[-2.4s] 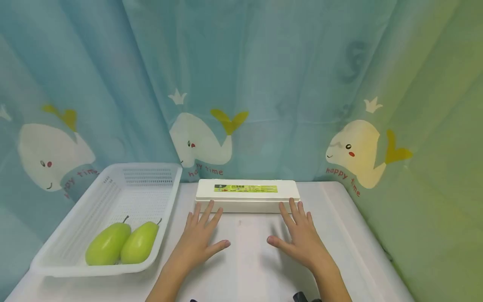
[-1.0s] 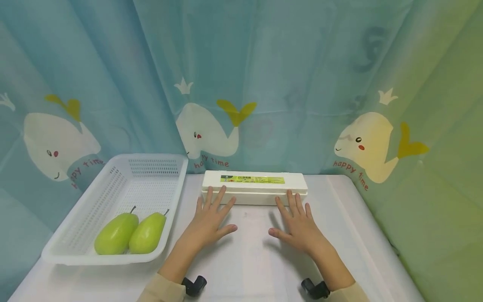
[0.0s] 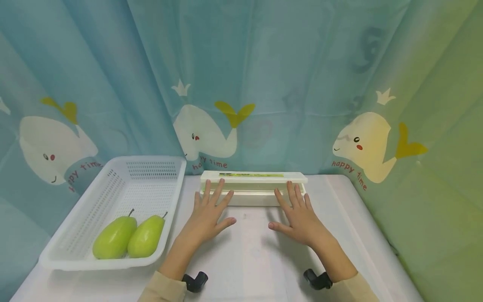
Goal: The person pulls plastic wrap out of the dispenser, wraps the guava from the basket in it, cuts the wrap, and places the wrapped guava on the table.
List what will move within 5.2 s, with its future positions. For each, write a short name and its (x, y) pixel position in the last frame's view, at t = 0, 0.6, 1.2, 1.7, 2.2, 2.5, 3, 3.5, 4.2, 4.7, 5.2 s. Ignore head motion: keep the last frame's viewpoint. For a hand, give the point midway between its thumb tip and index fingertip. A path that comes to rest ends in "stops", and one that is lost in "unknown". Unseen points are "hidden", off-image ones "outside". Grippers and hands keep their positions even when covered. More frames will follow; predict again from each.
right hand: (273, 208) (275, 197) unknown

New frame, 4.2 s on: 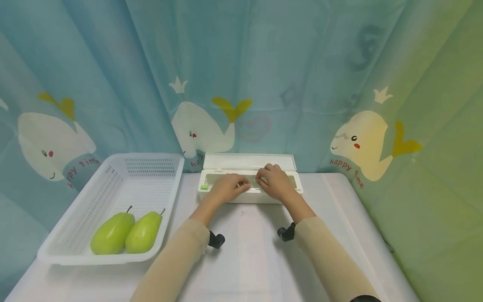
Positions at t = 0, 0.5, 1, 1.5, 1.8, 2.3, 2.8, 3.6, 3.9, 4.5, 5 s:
clear plastic wrap sheet: hidden hidden (255, 187) (251, 185) (251, 185) (251, 183) (250, 183) (251, 182) (251, 180) (251, 178) (252, 175)
left hand: (249, 186) (244, 183) (243, 183) (232, 182) (227, 183) (219, 182) (216, 181) (215, 178) (212, 176) (213, 170) (212, 166)
right hand: (257, 181) (258, 182) (265, 181) (271, 185) (275, 183) (279, 183) (281, 185) (286, 181) (288, 175) (291, 171) (292, 166)

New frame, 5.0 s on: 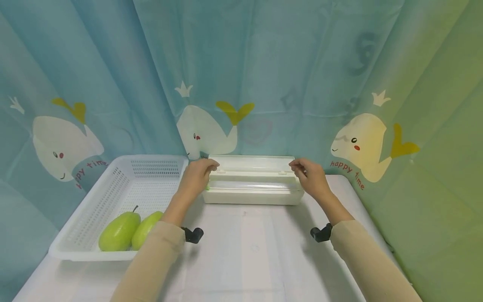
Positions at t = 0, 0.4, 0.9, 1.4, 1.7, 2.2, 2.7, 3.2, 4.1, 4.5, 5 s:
clear plastic wrap sheet: (254, 175) (254, 173) (254, 172) (254, 169) (254, 168) (255, 167) (255, 165) (255, 164) (256, 162) (257, 160) (256, 158)
left hand: (215, 167) (215, 164) (214, 160) (214, 157) (214, 156) (214, 153) (212, 150) (211, 148) (211, 145) (210, 142) (208, 139)
right hand: (293, 167) (294, 164) (295, 162) (295, 160) (296, 159) (298, 156) (299, 152) (300, 150) (304, 147) (305, 143) (307, 140)

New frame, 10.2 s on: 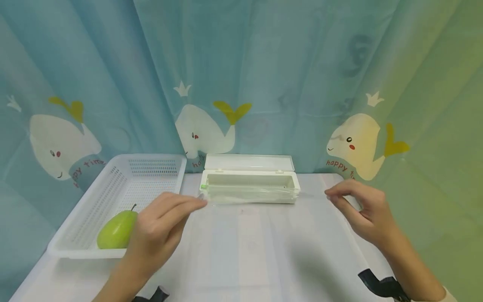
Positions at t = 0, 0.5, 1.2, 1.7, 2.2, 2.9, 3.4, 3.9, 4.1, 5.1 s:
clear plastic wrap sheet: (258, 195) (257, 226) (256, 238) (254, 241) stops
left hand: (197, 206) (203, 268) (226, 293) (220, 291) (219, 292) (212, 250) (156, 221) (147, 227) stops
right hand: (330, 196) (325, 256) (310, 270) (296, 271) (295, 275) (276, 244) (227, 229) (170, 225) (159, 224) (148, 224)

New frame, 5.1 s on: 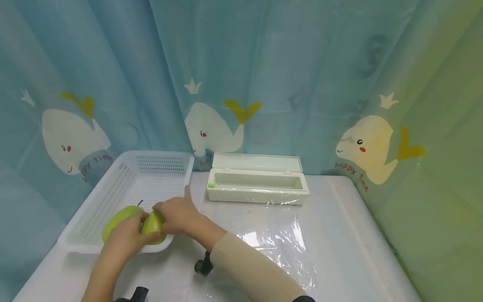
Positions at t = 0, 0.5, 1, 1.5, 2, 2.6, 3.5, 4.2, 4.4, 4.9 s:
green pear-shaped guava: (153, 226) (152, 220) (154, 214) (150, 211) (148, 205) (159, 195) (199, 202) (238, 217) (246, 220) (263, 231)
green pear-shaped guava: (118, 221) (106, 227) (119, 218) (118, 226) stops
left hand: (154, 228) (152, 216) (154, 219) (150, 216) (139, 204) (151, 192) (194, 202) (228, 209) (236, 211) (255, 219)
right hand: (155, 222) (160, 204) (151, 217) (148, 218) (150, 208) (164, 195) (208, 196) (243, 210) (251, 212) (263, 226)

